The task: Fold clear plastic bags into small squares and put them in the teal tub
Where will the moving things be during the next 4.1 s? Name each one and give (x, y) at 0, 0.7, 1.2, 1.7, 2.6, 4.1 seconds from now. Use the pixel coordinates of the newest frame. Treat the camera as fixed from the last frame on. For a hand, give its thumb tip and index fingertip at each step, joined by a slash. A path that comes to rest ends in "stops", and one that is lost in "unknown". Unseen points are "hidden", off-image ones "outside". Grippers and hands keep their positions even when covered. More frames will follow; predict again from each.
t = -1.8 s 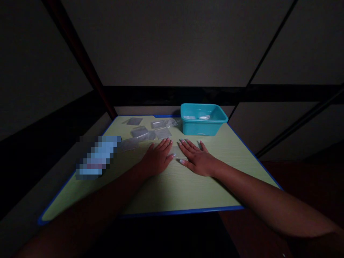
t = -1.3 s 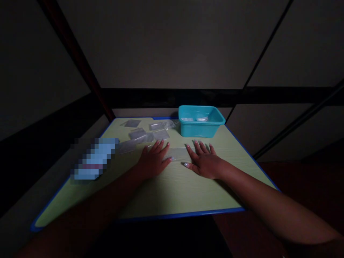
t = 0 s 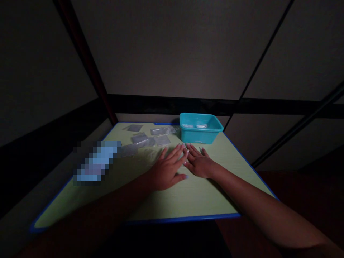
clear plastic bag: (180, 162) (176, 161) (176, 162) (173, 162) (175, 162) (172, 161)
left hand: (186, 176)/(188, 153) (175, 168)/(171, 152) (169, 161)/(168, 146) (164, 160)/(163, 149) (168, 163)/(163, 149) (164, 161)/(153, 147)
right hand: (183, 162)/(183, 148) (184, 166)/(184, 149) (183, 161)/(183, 143) (182, 186)/(180, 159) (184, 192)/(185, 163) (183, 167)/(178, 153)

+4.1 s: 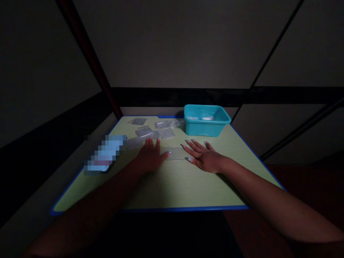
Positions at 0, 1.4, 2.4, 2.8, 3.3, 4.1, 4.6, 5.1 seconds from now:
left hand: (169, 154)/(158, 140) (160, 145)/(157, 145) (159, 150)/(159, 149) (159, 151)/(159, 151) (158, 152)/(157, 149) (156, 153)/(158, 152) (157, 152)/(159, 153) (171, 142)/(172, 130)
right hand: (188, 159)/(183, 146) (190, 158)/(184, 139) (188, 161)/(182, 147) unknown

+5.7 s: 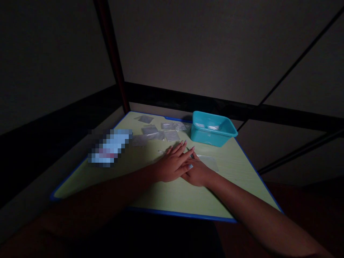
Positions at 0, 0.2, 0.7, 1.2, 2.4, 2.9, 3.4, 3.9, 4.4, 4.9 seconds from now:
clear plastic bag: (188, 158) (190, 158) (189, 159) (186, 159) (184, 159) (183, 160) (182, 160) (177, 159) (179, 159) (176, 158)
left hand: (191, 166)/(193, 149) (191, 170)/(194, 152) (189, 172)/(191, 153) (181, 160)/(172, 146) (180, 166)/(171, 149) (175, 167)/(162, 150) (178, 170)/(165, 151) (175, 171)/(159, 149) (177, 168)/(175, 151) (173, 165)/(167, 146)
right hand: (176, 173)/(170, 160) (178, 173)/(170, 158) (177, 173)/(169, 159) (174, 174)/(171, 154) (175, 174)/(170, 153) (173, 174)/(170, 153) (172, 169)/(166, 151) (176, 171)/(178, 151) (175, 172)/(177, 151) unknown

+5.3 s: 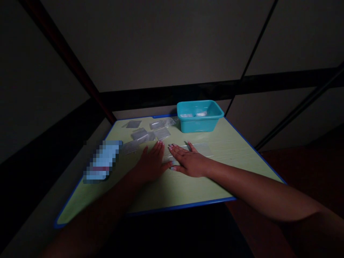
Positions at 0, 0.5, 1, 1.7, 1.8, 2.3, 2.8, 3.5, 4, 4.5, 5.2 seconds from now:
clear plastic bag: (172, 153) (171, 155) (173, 155) (184, 152) (184, 152) (183, 153) (184, 154) (185, 152) (184, 151) (186, 148) (183, 147)
left hand: (171, 161)/(164, 146) (162, 143)/(159, 129) (163, 153)/(162, 140) (191, 162)/(181, 142) (192, 163)/(182, 143) (192, 161)/(182, 143) (191, 160)/(182, 144) (190, 160)/(181, 144) (190, 160)/(180, 144) (198, 159)/(183, 136) (190, 153)/(178, 134)
right hand: (172, 169)/(169, 149) (178, 153)/(174, 136) (179, 152)/(175, 138) (197, 146)/(201, 141) (198, 145)/(201, 143) (197, 144)/(198, 142) (198, 147)/(197, 143) (199, 142)/(202, 145) (194, 140)/(201, 140) (190, 135)/(196, 137) (182, 135)/(190, 138)

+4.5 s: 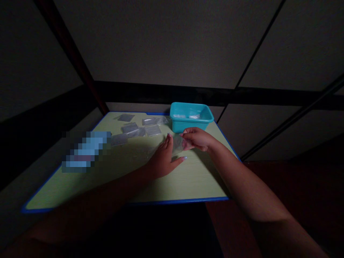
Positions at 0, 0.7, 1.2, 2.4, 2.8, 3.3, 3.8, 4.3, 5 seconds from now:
clear plastic bag: (174, 147) (170, 146) (166, 144) (157, 146) (147, 148) (146, 152) (147, 150) (146, 152) (152, 153)
left hand: (183, 159)/(172, 136) (177, 153)/(169, 133) (173, 143)/(175, 140) (154, 131)/(157, 133) (144, 134)/(147, 134) (141, 147)/(143, 139) (140, 144)/(143, 138) (137, 135)/(139, 131) (157, 161)/(153, 146)
right hand: (179, 135)/(184, 137) (171, 134)/(178, 138) (170, 132)/(171, 141) (155, 186)/(158, 153) (152, 186)/(159, 156) (152, 186)/(159, 157) (153, 187)/(148, 161) (153, 185)/(152, 158) (153, 177)/(154, 156)

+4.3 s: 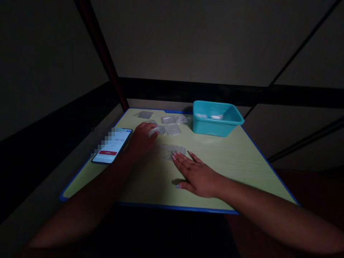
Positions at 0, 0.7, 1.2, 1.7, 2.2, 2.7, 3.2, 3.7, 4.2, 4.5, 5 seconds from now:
clear plastic bag: (168, 152) (173, 152) (175, 153) (167, 153) (170, 154) (171, 154) (176, 156) (174, 153) (177, 157) stops
left hand: (160, 133)/(160, 129) (178, 162)/(173, 145) (181, 164)/(175, 143) (189, 167)/(187, 145) (172, 156)/(165, 142) (192, 159)/(189, 144) (181, 152)/(176, 138) (194, 167)/(195, 149) (184, 153)/(179, 139) (194, 166)/(195, 144) (187, 160)/(183, 143)
right hand: (176, 187)/(173, 159) (176, 179)/(175, 156) (178, 178)/(176, 154) (178, 189)/(173, 166) (179, 189)/(172, 159) (182, 194)/(172, 164) (186, 194)/(175, 163) (186, 196)/(177, 168) (187, 195)/(176, 164) stops

